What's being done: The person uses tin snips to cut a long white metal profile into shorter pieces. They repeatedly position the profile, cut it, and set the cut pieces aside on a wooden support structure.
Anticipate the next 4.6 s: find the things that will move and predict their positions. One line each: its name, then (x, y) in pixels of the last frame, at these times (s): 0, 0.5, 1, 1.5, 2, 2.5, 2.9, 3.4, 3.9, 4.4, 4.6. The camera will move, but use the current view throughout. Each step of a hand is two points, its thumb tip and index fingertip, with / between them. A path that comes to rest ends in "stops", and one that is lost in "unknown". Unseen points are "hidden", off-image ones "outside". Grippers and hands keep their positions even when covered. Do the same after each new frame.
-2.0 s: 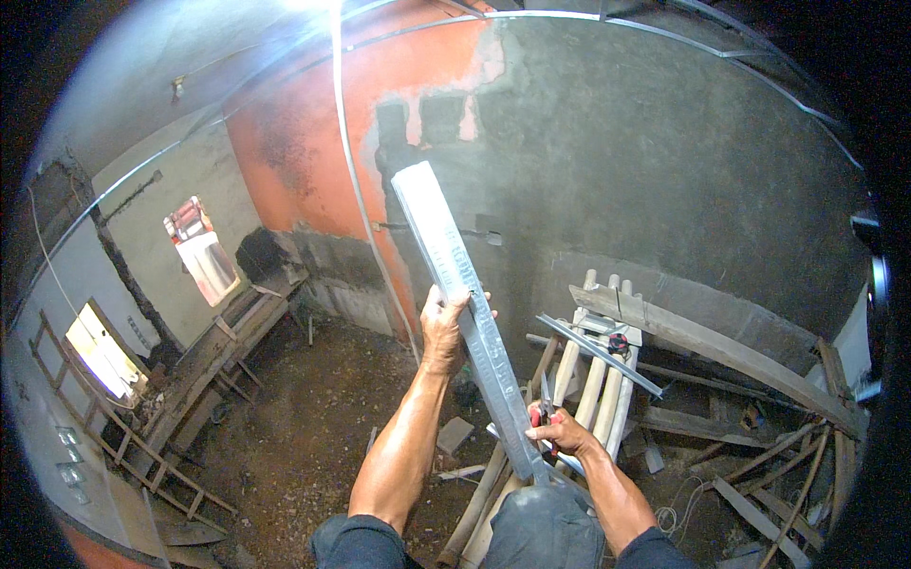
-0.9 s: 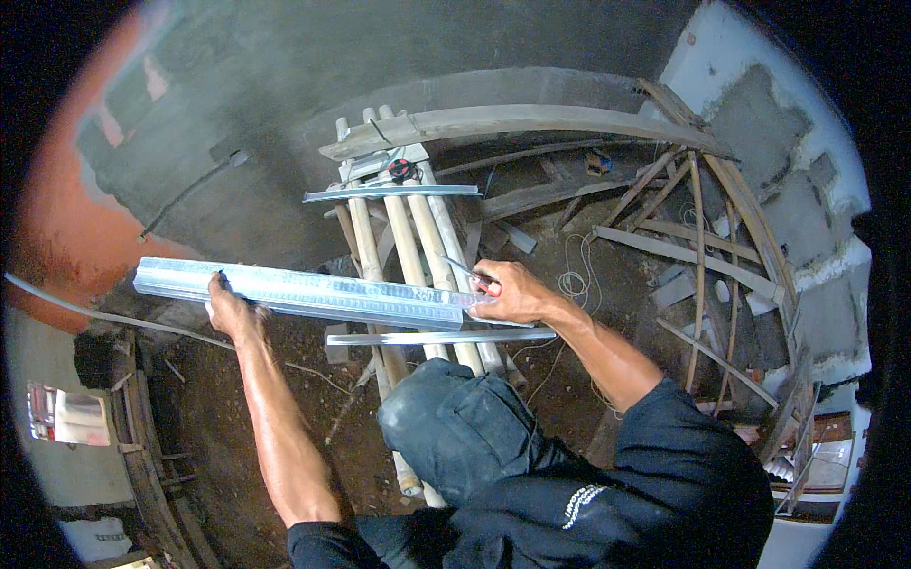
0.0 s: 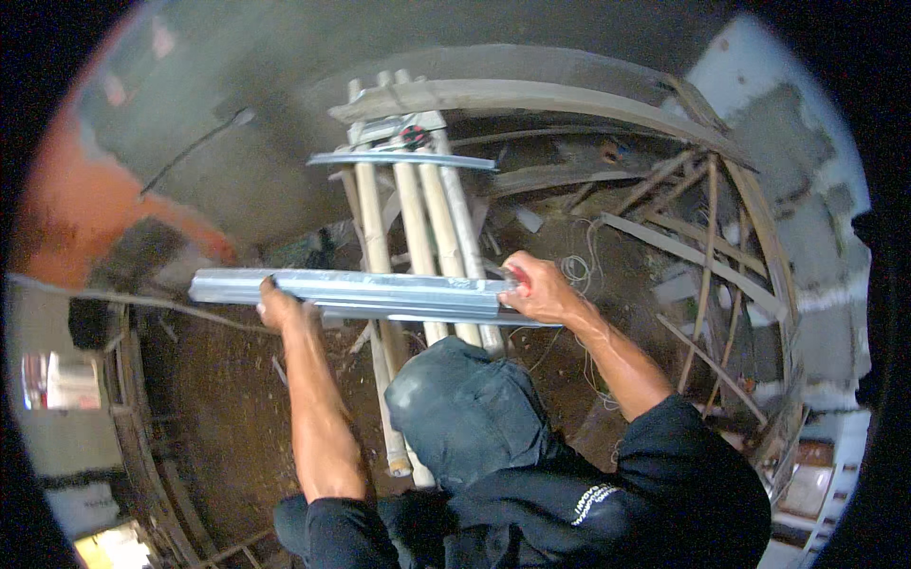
red-handled tin snips: (514, 277) (553, 269) (539, 270) (440, 266) (369, 299) (340, 262) (290, 354) (281, 365) (291, 360) (279, 365) (296, 362)
long white metal profile: (353, 286) (394, 288) (384, 312) (315, 362) (288, 407) (254, 383) (243, 411) (239, 430) (241, 425) (253, 394) (239, 397)
silver metal profile: (346, 304) (356, 363) (384, 379) (370, 375) stops
left hand: (268, 275)/(276, 281) (321, 351)/(333, 348) (400, 367)/(396, 382) (393, 334)/(374, 340) (380, 336)/(361, 308) (247, 352)/(261, 363) (231, 371)/(243, 383) (235, 379)/(236, 395) (239, 373)/(235, 391) (224, 370)/(259, 382) (218, 372)/(247, 380)
right hand: (504, 296)/(510, 273) (546, 286)/(549, 260) (539, 291)/(537, 264) (461, 285)/(455, 259) (398, 306)/(384, 287) (335, 300)/(342, 281) (302, 369)/(322, 351) (295, 382)/(306, 362) (306, 374)/(321, 365) (301, 373)/(313, 363) (307, 376)/(326, 366)

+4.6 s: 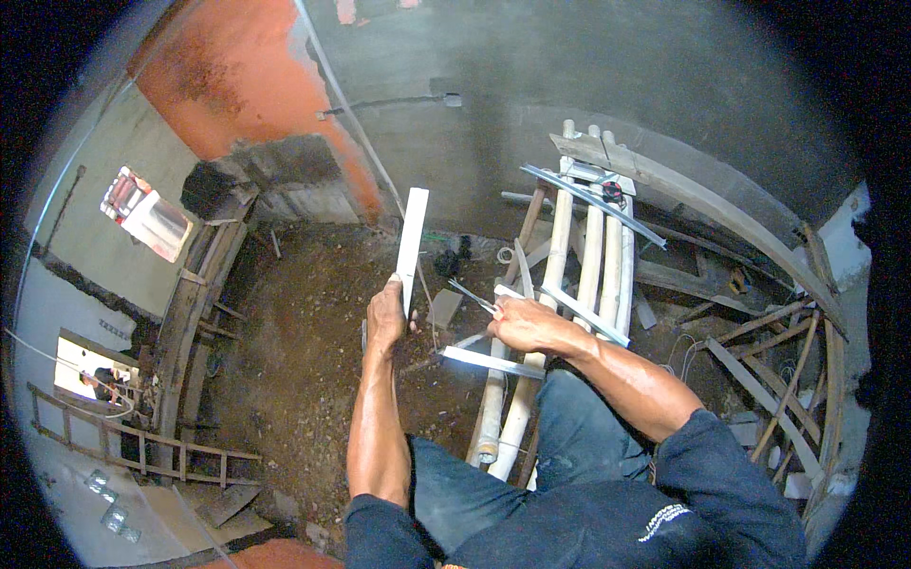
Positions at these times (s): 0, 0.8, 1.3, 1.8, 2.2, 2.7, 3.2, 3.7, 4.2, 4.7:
long white metal profile: (399, 306) (423, 316) (424, 311) (416, 321) (403, 299) (422, 316) (424, 320) (424, 311) (416, 309) (436, 307)
left hand: (398, 272)/(415, 297) (423, 282)/(440, 309) (427, 284)/(424, 301) (412, 280)/(433, 290) (424, 283)/(406, 273) (415, 283)/(431, 300) (434, 288)/(436, 300) (451, 302)/(427, 296) (446, 300)/(424, 296) (458, 305)/(437, 294)

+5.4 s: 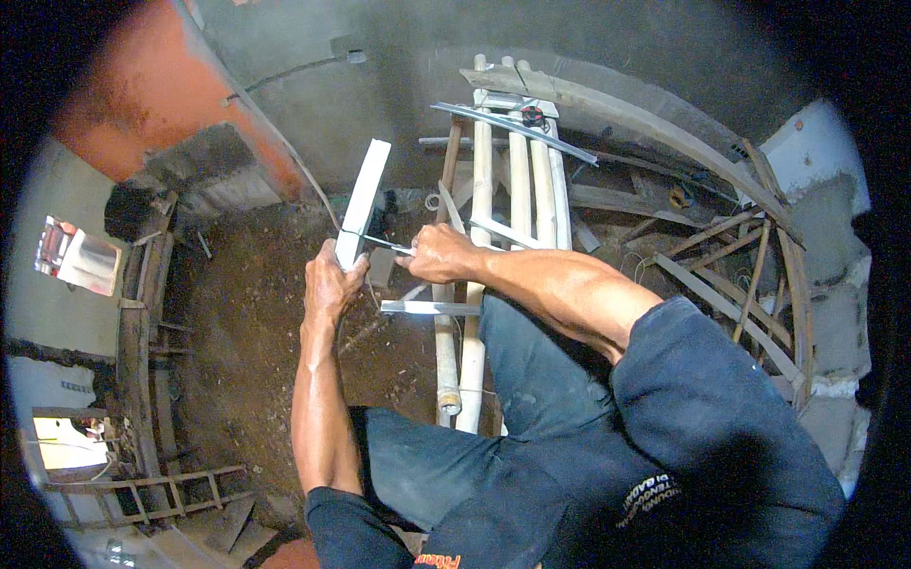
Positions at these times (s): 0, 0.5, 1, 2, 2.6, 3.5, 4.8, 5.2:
red-handled tin snips: (399, 249) (397, 240) (376, 240) (404, 252) (406, 245) (403, 245) (407, 248) (416, 248)
long white metal profile: (340, 266) (334, 281) (322, 272) (340, 272) (347, 294) (335, 291) (341, 266) (350, 277)
left hand: (364, 257)/(345, 251) (362, 255)/(341, 246) (347, 256)/(327, 253) (359, 264)/(345, 257) (370, 271)/(348, 259) (366, 265)/(347, 254) (356, 250)/(351, 245) (380, 256)/(353, 246)
right hand: (401, 263)/(423, 263) (390, 258)/(417, 254) (395, 256)/(411, 252) (422, 272)/(428, 263) (420, 264)/(433, 259) (404, 264)/(417, 264) (417, 275)/(434, 273) (427, 274)/(439, 267)

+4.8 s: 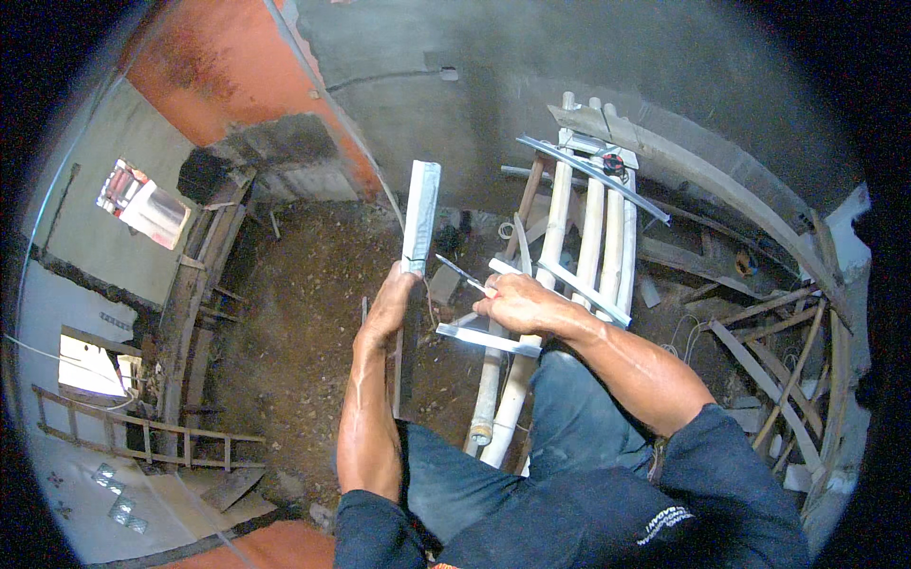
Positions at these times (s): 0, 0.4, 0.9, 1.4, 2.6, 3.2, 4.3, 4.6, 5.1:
red-handled tin snips: (473, 282) (481, 284) (476, 281) (480, 294) (473, 281) (470, 290) (487, 289) (469, 290) (448, 293)
long white metal profile: (407, 284) (414, 297) (412, 343) (411, 307) (393, 336) (376, 321) (421, 286) (437, 294) (415, 305)
left hand: (424, 273)/(420, 267) (446, 284)/(421, 268) (469, 317)/(451, 291) (438, 308)/(428, 299) (430, 294)/(415, 284) (406, 296)/(391, 285) (452, 293)/(428, 277) (462, 314)/(451, 279) (436, 324)/(435, 305)
right hand: (478, 310)/(493, 311) (486, 311)/(500, 305) (488, 302)/(497, 298) (501, 316)/(506, 314) (483, 293)/(501, 302) (483, 305)/(498, 308) (509, 318)/(502, 308) (481, 320)/(483, 313) (465, 322)/(466, 314)

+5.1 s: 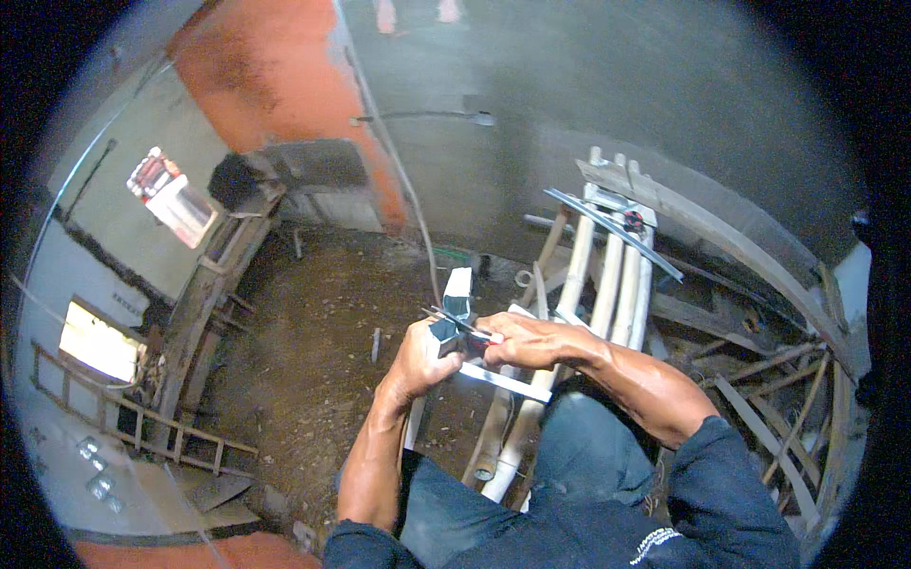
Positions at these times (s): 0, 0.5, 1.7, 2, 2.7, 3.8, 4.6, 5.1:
red-handled tin snips: (473, 331) (376, 323) (402, 321) (411, 340) (420, 308) (432, 299) (477, 260) (508, 254)
long white metal profile: (441, 339) (325, 396) (364, 304) (372, 315) (380, 266) (397, 279) (422, 292) (317, 329)
left hand: (460, 359)/(459, 341) (354, 392)/(337, 388) (376, 298)/(350, 276) (355, 278)/(350, 280) (387, 262)/(347, 234) (414, 271)/(378, 230) (387, 343)/(423, 320) (294, 313)/(305, 313)
right hand: (487, 359)/(487, 352) (394, 361)/(390, 353) (408, 354)/(400, 319) (401, 361)/(397, 321) (420, 334)/(416, 294) (429, 329)/(421, 294) (432, 271)/(430, 296) (481, 262)/(495, 264)

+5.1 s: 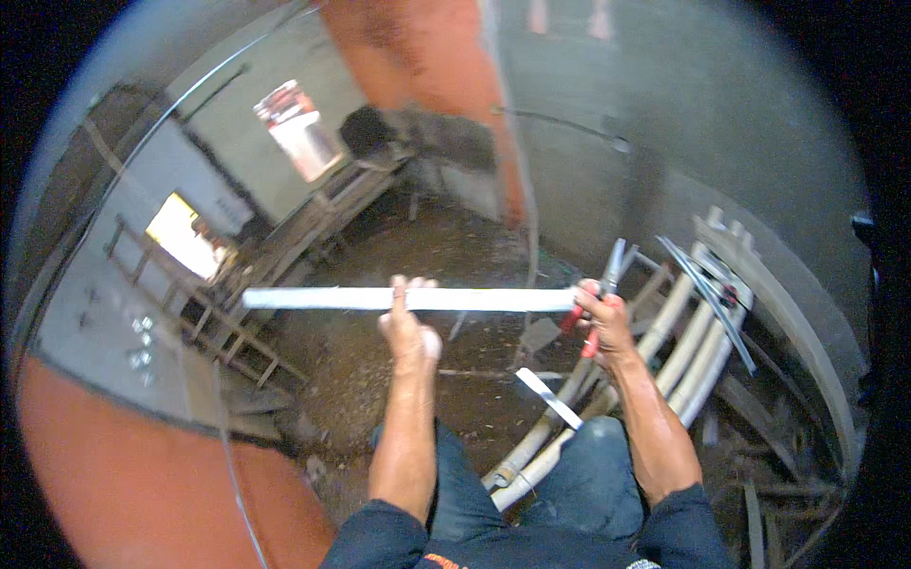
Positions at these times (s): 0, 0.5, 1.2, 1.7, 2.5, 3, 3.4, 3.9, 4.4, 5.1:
red-handled tin snips: (602, 292) (564, 305) (493, 391) (492, 388) (496, 388) (511, 391) (497, 397) stops
long white metal profile: (413, 299) (374, 284) (364, 297) (365, 293) (358, 290) (339, 305) (363, 302) (360, 296) (358, 297) (364, 307)
left hand: (397, 278)/(406, 281) (397, 286)/(412, 272) (386, 302)/(402, 313) (397, 303)/(405, 311) (400, 302)/(402, 308) (364, 304)/(371, 316) (397, 305)/(398, 316) (404, 305)/(400, 309) (402, 305)/(401, 315) (402, 310)/(403, 319)
right hand: (577, 291)/(588, 297) (537, 316)/(534, 322) (501, 414)/(517, 415) (495, 415)/(509, 414) (502, 415)/(508, 416) (515, 415)/(524, 414) (497, 412)/(514, 416) (500, 410)/(517, 416) (499, 412)/(513, 414) (508, 411)/(516, 408)

